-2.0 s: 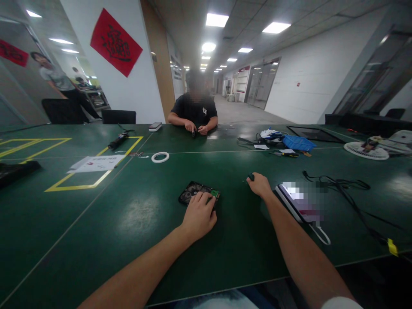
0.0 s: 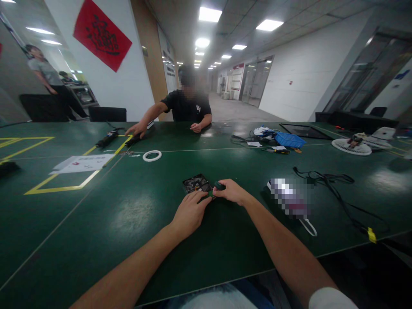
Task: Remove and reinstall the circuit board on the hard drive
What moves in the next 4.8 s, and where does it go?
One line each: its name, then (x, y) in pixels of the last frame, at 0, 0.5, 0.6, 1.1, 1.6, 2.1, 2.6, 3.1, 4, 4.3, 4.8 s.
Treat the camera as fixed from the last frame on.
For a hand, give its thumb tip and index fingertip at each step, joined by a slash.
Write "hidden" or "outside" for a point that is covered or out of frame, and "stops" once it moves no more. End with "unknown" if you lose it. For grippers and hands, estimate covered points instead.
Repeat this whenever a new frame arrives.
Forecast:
small screwdriver with dark green handle: (219, 187) (219, 185) (219, 186) (220, 186) (235, 170) (220, 179) (223, 177) (219, 180) (224, 174) (221, 173) (221, 179)
right hand: (213, 193)/(215, 192) (214, 192)/(215, 191) (214, 192)/(215, 191) (214, 192)/(215, 190) (238, 160)/(231, 167) (223, 169)/(217, 176) (232, 164)/(225, 166) (224, 169)/(218, 170) (218, 172)/(219, 174) (215, 171)/(214, 170) (224, 168)/(219, 175)

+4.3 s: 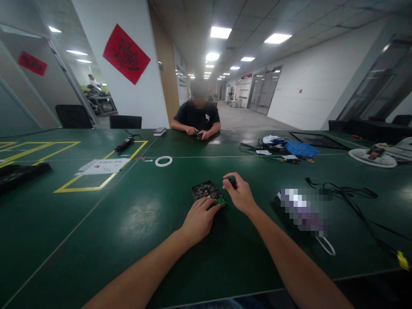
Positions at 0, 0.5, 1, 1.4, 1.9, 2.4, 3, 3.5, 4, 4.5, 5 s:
small screwdriver with dark green handle: (230, 181) (231, 188) (232, 189) (232, 190) (230, 186) (232, 189) (231, 186) (231, 187) (229, 185) (235, 180) (231, 187)
left hand: (213, 214)/(223, 205) (218, 213)/(222, 206) (213, 213)/(205, 199) (211, 211)/(207, 197) (210, 211)/(209, 197) (213, 211)/(211, 201) (216, 215)/(221, 205) stops
right hand: (226, 180)/(224, 178) (234, 177)/(228, 183) (235, 177)/(229, 182) (231, 181)/(224, 183) (235, 175)/(226, 178) (234, 177)/(228, 181) (237, 175)/(228, 183) (236, 176)/(229, 183) (233, 175)/(227, 181) (229, 181)/(227, 178) (223, 187)/(227, 185)

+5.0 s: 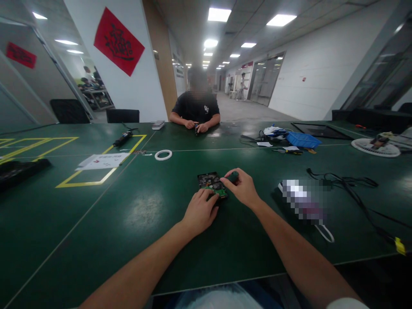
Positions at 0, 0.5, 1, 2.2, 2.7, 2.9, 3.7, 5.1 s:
black hard drive with green circuit board: (212, 185) (212, 185) (212, 184) (215, 204) (216, 207) (217, 206) (219, 201) (218, 201)
small screwdriver with dark green handle: (232, 179) (258, 167) (252, 177) (230, 184) (222, 195) (222, 196) (244, 167) (226, 176)
left hand: (216, 206)/(221, 195) (223, 203)/(221, 189) (207, 197)/(214, 192) (200, 219)/(209, 196) (203, 220)/(211, 196) (203, 220)/(212, 196) (204, 212)/(210, 195) (205, 210)/(211, 196)
right hand: (224, 178)/(227, 177) (254, 166)/(254, 163) (250, 179)/(252, 180) (226, 182)/(226, 183) (221, 197)/(218, 196) (221, 198)/(219, 196) (239, 167)/(241, 159) (223, 181)/(227, 164)

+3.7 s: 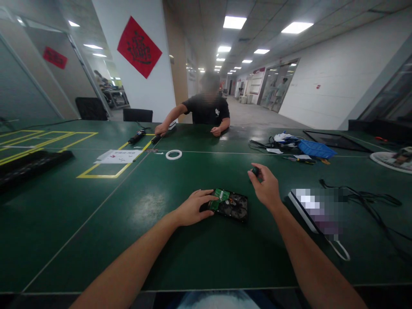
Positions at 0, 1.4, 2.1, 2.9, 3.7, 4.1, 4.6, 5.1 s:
small screwdriver with dark green handle: (256, 173) (236, 181) (237, 176) (241, 177) stops
right hand: (250, 173)/(252, 164) (233, 185)/(238, 169) (235, 180)/(237, 168) (240, 179)/(243, 171) (239, 178)/(241, 172) (240, 177)/(242, 171) (237, 180)/(242, 172) (238, 180)/(240, 171)

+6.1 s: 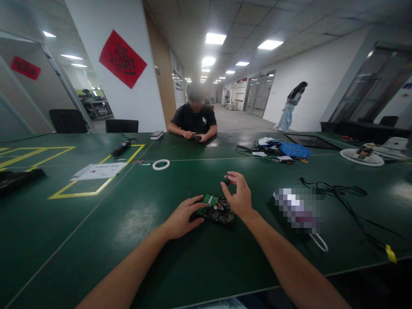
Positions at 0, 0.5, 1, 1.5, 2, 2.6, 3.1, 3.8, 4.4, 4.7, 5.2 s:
small screwdriver with dark green handle: (226, 182) (222, 182) (224, 184) (225, 186) (240, 180) (246, 186) (242, 186) (244, 186) (244, 186) (242, 187) (226, 196)
left hand: (201, 220)/(208, 205) (204, 218)/(208, 205) (200, 213)/(207, 201) (203, 216)/(208, 202) (207, 217)/(206, 198) (242, 231)/(222, 198) (222, 226)/(221, 200) (226, 220)/(220, 199) (230, 221)/(222, 201) (226, 224)/(222, 203) (217, 228)/(223, 208)
right hand: (224, 184)/(227, 177) (221, 186)/(222, 174) (222, 186)/(225, 176) (220, 187)/(223, 178) (239, 180)/(237, 176) (246, 187)/(245, 184) (240, 186)/(242, 185) (242, 186)/(244, 184) (242, 187)/(245, 187) (240, 187)/(241, 187) (222, 196)/(222, 197)

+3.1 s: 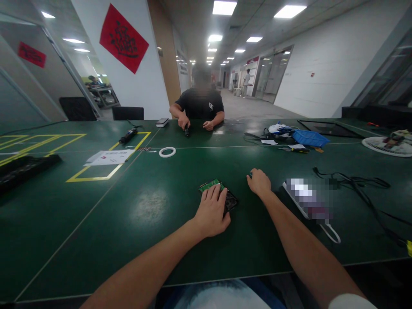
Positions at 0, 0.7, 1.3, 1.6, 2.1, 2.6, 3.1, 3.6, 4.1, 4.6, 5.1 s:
small screwdriver with dark green handle: (250, 175) (252, 175) (252, 175) (251, 176) (233, 185) (231, 185) (244, 169) (240, 167) (236, 172) stops
left hand: (229, 213)/(228, 189) (233, 208)/(227, 188) (238, 210)/(229, 190) (232, 212)/(229, 191) (223, 216)/(230, 197) (229, 212)/(227, 191) (219, 211)/(225, 188) (225, 204)/(216, 182) stops
right hand: (248, 175)/(250, 174) (250, 175)/(252, 173) (250, 176)/(253, 176) (248, 176)/(249, 176) (229, 185)/(229, 186) (229, 187)/(228, 187) (239, 169)/(237, 163) (238, 171)/(239, 158) (232, 176)/(237, 162) stops

